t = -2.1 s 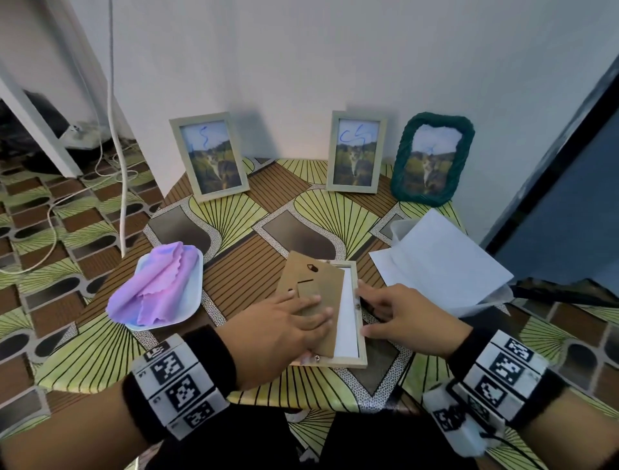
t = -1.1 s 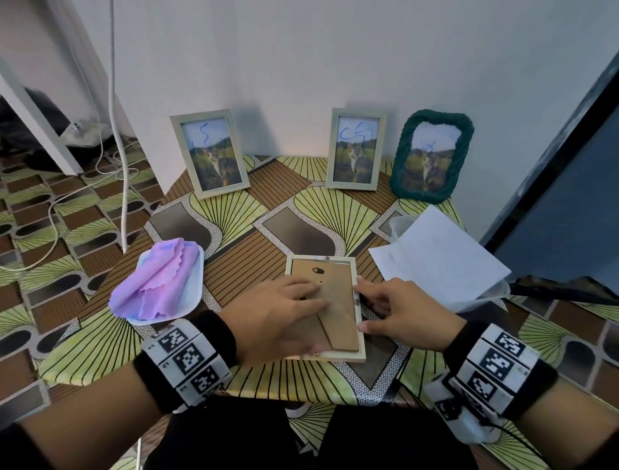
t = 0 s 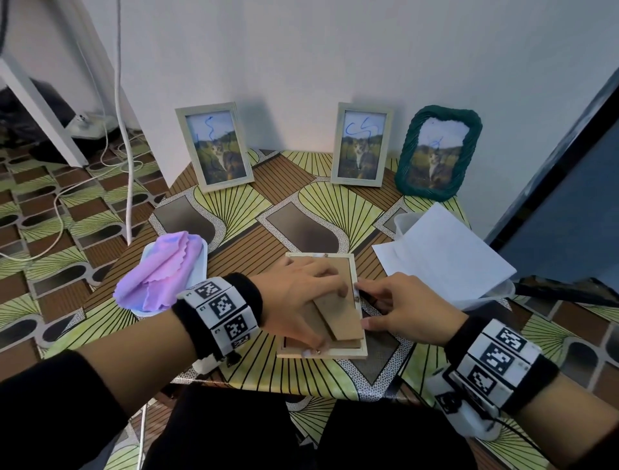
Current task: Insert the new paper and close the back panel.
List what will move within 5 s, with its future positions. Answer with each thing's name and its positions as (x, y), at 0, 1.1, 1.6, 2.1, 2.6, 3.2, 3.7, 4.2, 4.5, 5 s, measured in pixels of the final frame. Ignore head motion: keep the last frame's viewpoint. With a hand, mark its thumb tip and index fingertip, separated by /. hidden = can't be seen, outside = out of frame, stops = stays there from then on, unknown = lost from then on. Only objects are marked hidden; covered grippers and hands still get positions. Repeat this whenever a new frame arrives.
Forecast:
pale wooden picture frame: (321, 304) (321, 304) (321, 304) (321, 304) (321, 304) (321, 304) (307, 310) (296, 314) stops
brown frame back panel: (321, 303) (319, 302) (315, 309) (315, 309) (315, 309) (315, 309) (314, 309) (303, 312) stops
left hand: (331, 346)/(345, 299) (320, 316)/(345, 293) (315, 321)/(343, 295) (307, 309)/(326, 278) (281, 326)/(280, 298) (283, 329)/(296, 301) (288, 367)/(294, 355) (245, 351)/(247, 329) (251, 324)/(247, 298) (252, 321)/(249, 280)
right hand: (356, 324)/(348, 294) (354, 326)/(342, 296) (350, 324)/(343, 286) (354, 318)/(348, 292) (342, 308)/(372, 320) (339, 307)/(334, 298) (336, 269)/(328, 255) (345, 293)/(351, 290) (352, 321)/(368, 328) (345, 317)/(369, 323)

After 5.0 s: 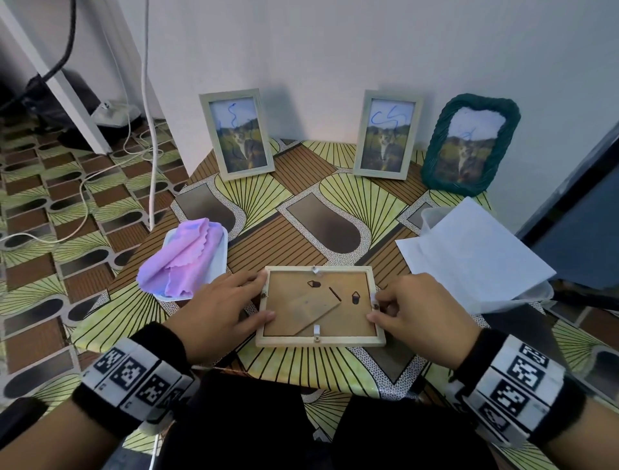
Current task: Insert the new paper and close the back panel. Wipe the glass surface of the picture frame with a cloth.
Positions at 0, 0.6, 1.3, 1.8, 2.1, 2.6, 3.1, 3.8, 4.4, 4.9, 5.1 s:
pale wooden picture frame: (320, 305) (319, 304) (320, 305) (321, 304) (330, 295) (321, 270) (322, 290) stops
brown frame back panel: (320, 304) (319, 304) (320, 304) (320, 303) (330, 290) hidden hidden hidden hidden hidden hidden
pink and purple cloth: (182, 258) (182, 258) (182, 258) (182, 258) (182, 258) (182, 258) (182, 258) (186, 254) (192, 252) (206, 240) (270, 238)
left hand: (272, 311)/(269, 270) (273, 311)/(270, 282) (282, 326)/(290, 305) (283, 344)/(300, 310) (280, 323)/(311, 298) (266, 261)/(287, 250) (281, 308)/(296, 297) (204, 259)/(181, 233) (191, 276)/(201, 253) (188, 244)/(209, 221) (252, 249)/(275, 226)
right hand: (367, 312)/(392, 319) (364, 308)/(391, 320) (366, 310)/(355, 303) (360, 274)/(359, 274) (376, 249)/(368, 281) (405, 221)/(381, 243) (362, 252)/(353, 260) (343, 289)/(331, 271) (342, 297)/(340, 273) (354, 290)/(346, 276) (356, 287)/(343, 269)

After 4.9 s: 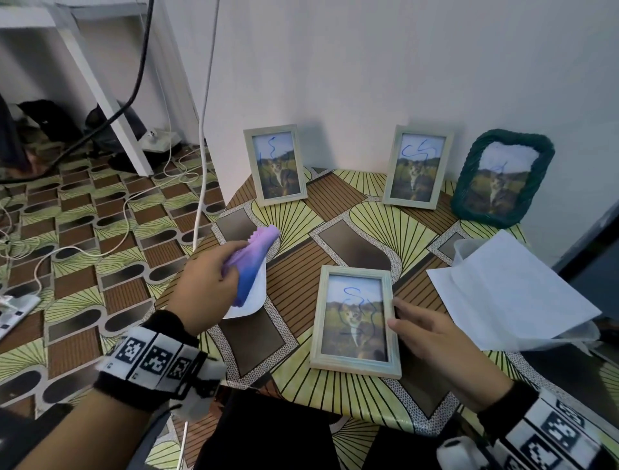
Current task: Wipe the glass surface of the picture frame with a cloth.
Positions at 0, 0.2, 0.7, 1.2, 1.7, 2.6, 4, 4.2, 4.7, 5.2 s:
pink and purple cloth: (249, 264) (311, 264) (361, 313) (350, 326) (362, 300) (353, 288) (352, 290) (352, 321) (372, 325) (349, 289)
left hand: (232, 266)/(251, 245) (293, 274)/(314, 253) (374, 350)/(371, 320) (316, 312)/(326, 283) (334, 337)/(325, 268) (340, 357)/(336, 273) stops
right hand: (387, 318)/(381, 304) (390, 316)/(378, 297) (404, 310)/(397, 294) (355, 296)/(349, 285) (366, 329)/(355, 321) (361, 314)/(332, 275) (357, 318)/(327, 280) (369, 345)/(325, 320) (395, 350)/(365, 334) (356, 315)/(325, 276)

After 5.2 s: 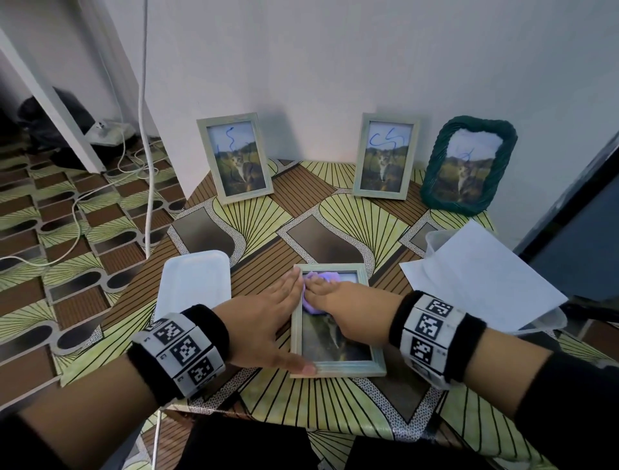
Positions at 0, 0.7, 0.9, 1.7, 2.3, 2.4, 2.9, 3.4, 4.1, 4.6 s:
pink and purple cloth: (320, 292) (348, 339) (349, 326) (329, 343) (328, 294) (322, 295) (342, 330) (356, 346) (208, 251) (177, 294)
left hand: (312, 371)/(305, 273) (311, 373)/(305, 271) (311, 374)/(305, 273) (310, 375)/(305, 272) (308, 371)/(307, 271) (309, 371)/(308, 271) (308, 366)/(308, 269) (368, 392)/(369, 312) (192, 250)/(219, 232) (195, 312)/(202, 269)
right hand: (330, 317)/(295, 278) (376, 376)/(338, 359) (366, 330)/(347, 327) (358, 363)/(307, 358) (350, 303)/(335, 306) (337, 309)/(324, 308) (325, 320)/(308, 288) (395, 291)/(369, 292) (353, 321)/(353, 285) (352, 321)/(353, 288)

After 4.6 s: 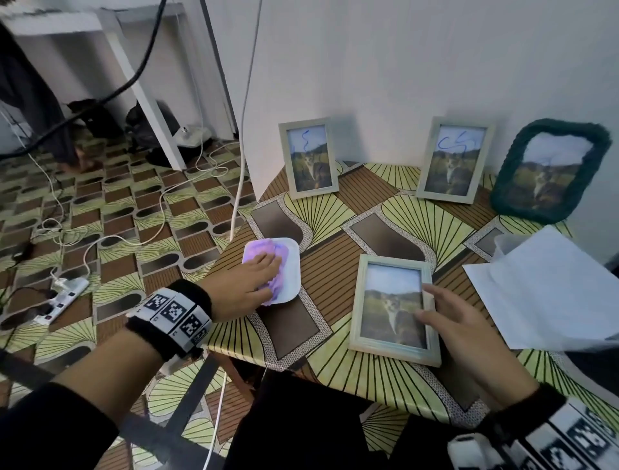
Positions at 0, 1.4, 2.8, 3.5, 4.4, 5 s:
pale wooden picture frame: (395, 308) (434, 246) (419, 240) (411, 250) (380, 137) (374, 149)
left hand: (273, 286)/(279, 252) (382, 251)/(379, 224) (375, 250)/(373, 212) (368, 258)/(371, 218) (356, 135)/(349, 102) (355, 148)/(353, 119)
right hand: (414, 311)/(415, 281) (475, 247)/(469, 229) (456, 235)/(443, 213) (448, 245)/(444, 222) (408, 125)/(412, 92) (398, 146)/(400, 115)

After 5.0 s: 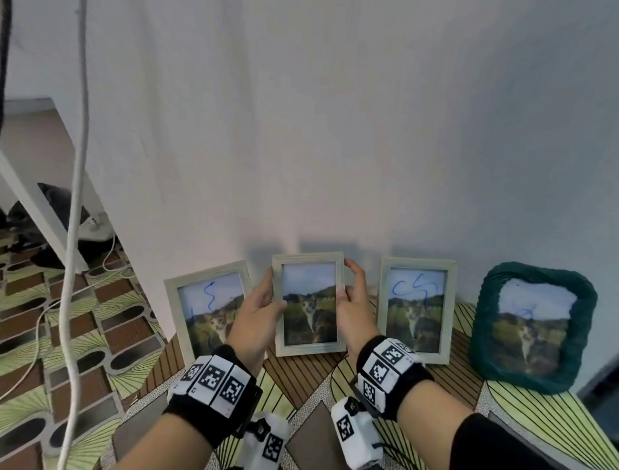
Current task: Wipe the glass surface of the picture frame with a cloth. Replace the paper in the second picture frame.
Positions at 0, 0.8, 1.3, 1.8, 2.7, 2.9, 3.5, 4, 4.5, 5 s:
pale wooden picture frame: (215, 315) (215, 315) (215, 315) (218, 322) outside outside outside outside outside outside
left hand: (283, 302)/(277, 262) (218, 354)/(222, 341) (169, 369)/(142, 323) (179, 342)/(167, 301) outside outside outside outside outside outside
right hand: (342, 289)/(339, 255) (344, 325)/(336, 315) (265, 344)/(266, 305) (231, 325)/(251, 288) outside outside outside outside outside outside

